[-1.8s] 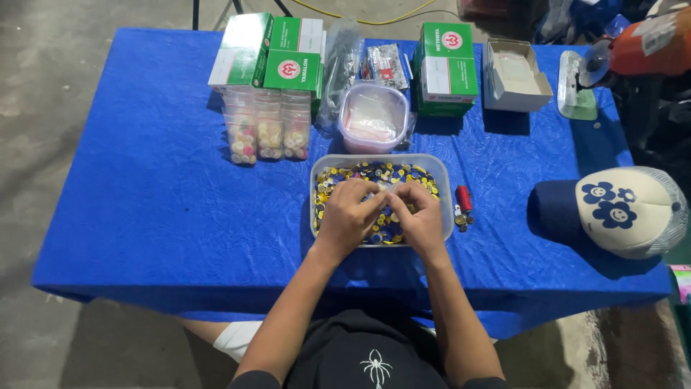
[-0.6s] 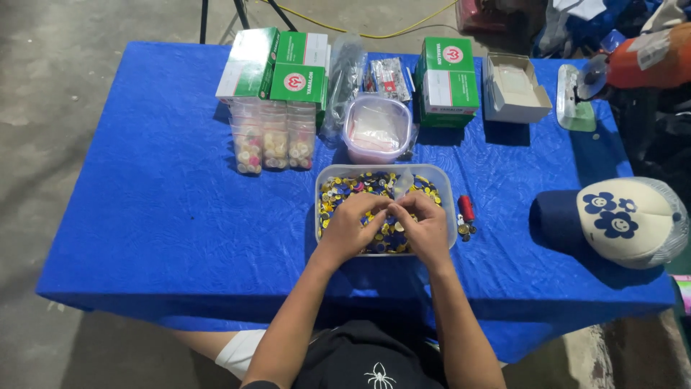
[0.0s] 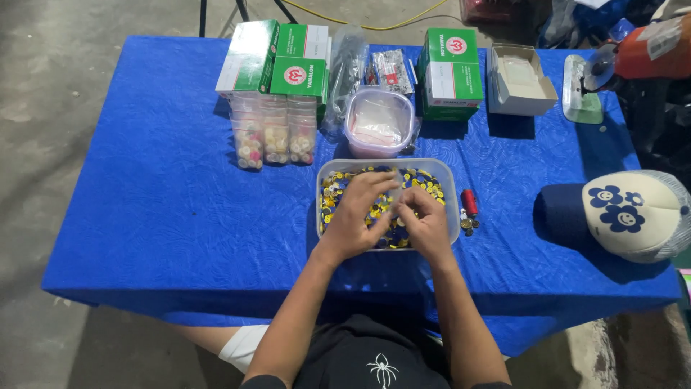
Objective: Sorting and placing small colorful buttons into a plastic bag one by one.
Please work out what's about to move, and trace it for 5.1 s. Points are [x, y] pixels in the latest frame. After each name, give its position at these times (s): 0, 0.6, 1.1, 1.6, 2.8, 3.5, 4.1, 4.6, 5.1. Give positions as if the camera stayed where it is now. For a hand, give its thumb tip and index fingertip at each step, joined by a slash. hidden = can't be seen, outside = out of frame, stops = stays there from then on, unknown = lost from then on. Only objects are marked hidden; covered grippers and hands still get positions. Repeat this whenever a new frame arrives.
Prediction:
small clear plastic zip bag: [393, 192] [392, 204] [389, 204] [386, 206] [391, 201] [395, 204] [391, 199] [386, 207] [352, 190]
left hand: [393, 212]/[400, 183] [404, 223]/[402, 181] [393, 220]/[393, 179] [395, 223]/[393, 181] [398, 214]/[399, 177] [376, 195]/[379, 215] [408, 222]/[395, 177] [397, 213]/[393, 189] [366, 195]/[355, 174]
right hand: [396, 201]/[397, 208] [412, 197]/[414, 195] [404, 192]/[403, 199] [393, 196]/[393, 198] [409, 192]/[408, 200] [417, 190]/[408, 213] [400, 196]/[390, 210] [399, 199]/[389, 206] [374, 219]/[377, 185]

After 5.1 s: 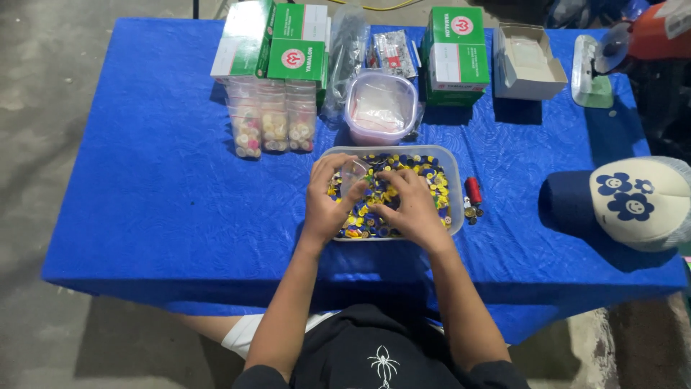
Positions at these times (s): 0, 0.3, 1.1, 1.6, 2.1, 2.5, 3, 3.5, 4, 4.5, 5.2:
small clear plastic zip bag: [352, 178] [337, 176] [339, 179] [348, 180] [352, 183] [358, 183] [355, 182] [355, 181] [348, 182] stops
pink button: hidden [358, 169] [370, 163] [377, 160] [379, 152] [365, 177] [357, 183] [349, 190] [341, 197] stops
left hand: [367, 183]/[355, 161] [351, 174]/[337, 160] [361, 175]/[343, 160] [368, 179]/[349, 164] [378, 188]/[356, 164] [380, 195]/[361, 162] [377, 190]/[356, 163] [375, 188]/[354, 162] [371, 185]/[350, 161] stops
right hand: [375, 207]/[377, 173] [378, 215]/[360, 195] [369, 164]/[368, 162] [379, 159]/[376, 154] [385, 149]/[383, 143] [372, 174]/[363, 165] [407, 186]/[398, 181] [414, 186]/[414, 170] [381, 196]/[365, 182] [366, 192]/[384, 170] [405, 172]/[395, 156]

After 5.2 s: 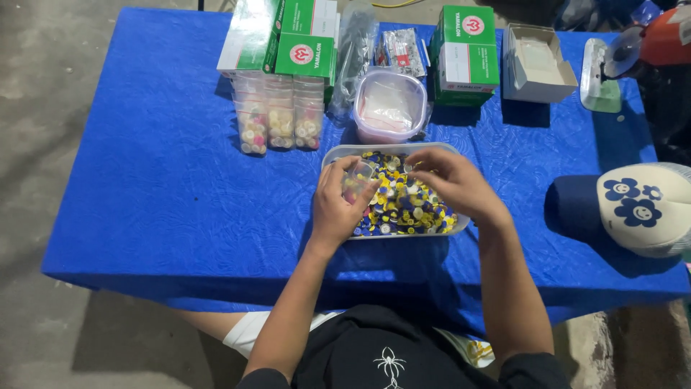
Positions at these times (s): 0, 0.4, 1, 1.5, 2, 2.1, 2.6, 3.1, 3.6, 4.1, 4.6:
small clear plastic zip bag: [357, 180] [357, 182] [356, 183] [356, 182] [357, 182] [357, 182] [362, 187] [364, 187] [353, 199] [370, 173] [350, 165]
pink button: [350, 194] [350, 196] [349, 197] [348, 196] [349, 196] [349, 196] [353, 197] hidden hidden hidden [372, 177]
white button: hidden hidden hidden [373, 217] [386, 198] [388, 194] [404, 171] hidden hidden hidden hidden
left hand: [378, 183]/[358, 161] [379, 183]/[359, 162] [378, 184]/[358, 162] [379, 184]/[359, 161] [379, 185]/[359, 161] [379, 184]/[360, 161] [389, 199]/[366, 164] [389, 200]/[369, 167] [378, 190]/[351, 196] [378, 191]/[363, 191] [372, 180]/[361, 177]
right hand: [415, 174]/[404, 157] [384, 195]/[397, 169] [422, 193]/[407, 187] [386, 189]/[383, 186] [379, 208]/[380, 210] [381, 205]/[377, 207] [404, 178]/[405, 172] [381, 185]/[376, 176] [357, 219]/[360, 208] [373, 204]/[375, 190] [364, 210]/[363, 198]

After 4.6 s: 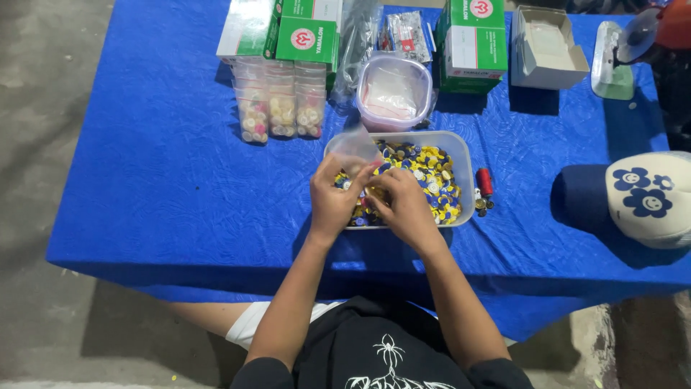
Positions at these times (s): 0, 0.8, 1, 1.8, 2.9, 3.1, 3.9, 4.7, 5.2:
small clear plastic zip bag: [354, 151] [364, 158] [359, 159] [369, 174] [385, 184] [383, 185] [388, 182] [372, 186] [389, 172]
pink button: [377, 164] [367, 202] stops
left hand: [377, 168]/[366, 164] [374, 168]/[360, 169] [375, 166]/[367, 165] [385, 174]/[382, 169] [404, 203]/[383, 165] [404, 202]/[383, 169] [398, 193]/[390, 168] [386, 186]/[367, 187] [397, 186]/[380, 186]
right hand: [368, 198]/[367, 186] [381, 212]/[381, 206] [379, 214]/[379, 210] [401, 189]/[394, 177] [408, 187]/[402, 176] [408, 186]/[404, 175] [405, 173]/[415, 167] [377, 208]/[385, 199] [390, 200]/[398, 195]

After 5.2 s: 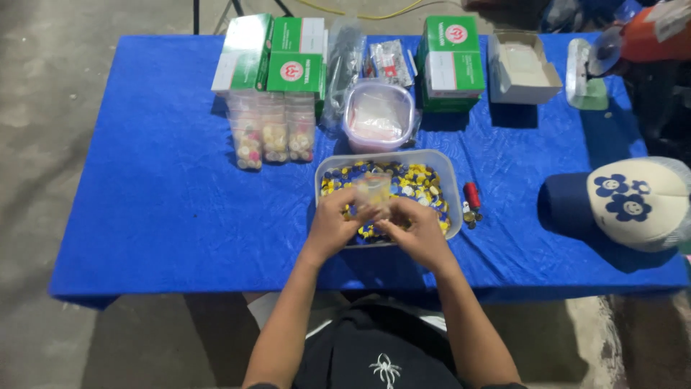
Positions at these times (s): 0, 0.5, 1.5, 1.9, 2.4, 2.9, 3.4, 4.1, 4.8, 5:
small clear plastic zip bag: [373, 196] [374, 198] [362, 194] [356, 192] [358, 192] [356, 194] [357, 196] [379, 194] [374, 193] [369, 190]
left hand: [381, 209]/[365, 210] [389, 209]/[373, 210] [374, 197]/[363, 203] [363, 197]/[352, 175] [370, 197]/[367, 170] [368, 205]/[363, 175] [375, 210]/[363, 176] [396, 207]/[380, 175] [395, 210]/[372, 179] [390, 204]/[367, 174]
right hand: [375, 222]/[383, 218] [382, 216]/[382, 213] [405, 199]/[403, 192] [412, 188]/[408, 183] [406, 190]/[404, 186] [436, 202]/[427, 198] [438, 204]/[429, 202] [400, 189]/[395, 179] [438, 180]/[432, 173] [425, 200]/[410, 197]

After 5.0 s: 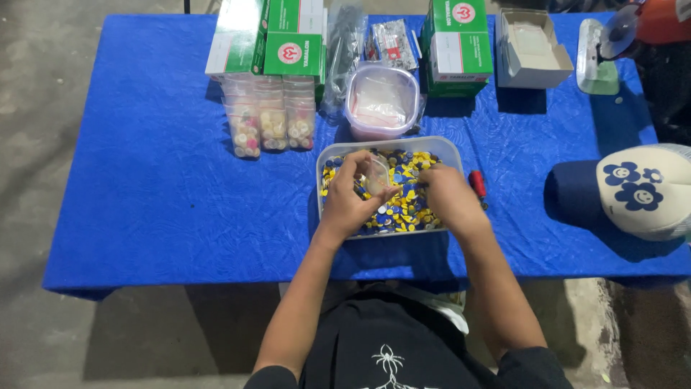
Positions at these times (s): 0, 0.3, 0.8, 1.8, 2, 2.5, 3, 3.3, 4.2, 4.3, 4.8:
small clear plastic zip bag: [376, 176] [373, 176] [369, 175] [322, 163] [318, 166] [309, 169] [362, 171] [362, 175] [341, 167] [355, 178] [360, 188]
left hand: [398, 191]/[373, 160] [396, 188]/[371, 160] [392, 185]/[364, 155] [349, 163]/[319, 148] [344, 165]/[312, 151] [335, 164]/[300, 153] [388, 181]/[361, 149] [388, 183]/[366, 156] [367, 167]/[338, 146] [383, 185]/[360, 157] [382, 198]/[364, 170]
right hand: [432, 186]/[417, 183] [426, 174]/[417, 171] [405, 189]/[405, 184] [374, 170]/[370, 174] [355, 191]/[355, 190] [345, 221]/[344, 220] [418, 165]/[415, 155] [410, 162]/[420, 158] [385, 192]/[371, 180] [383, 187]/[374, 180] [383, 197]/[392, 189]

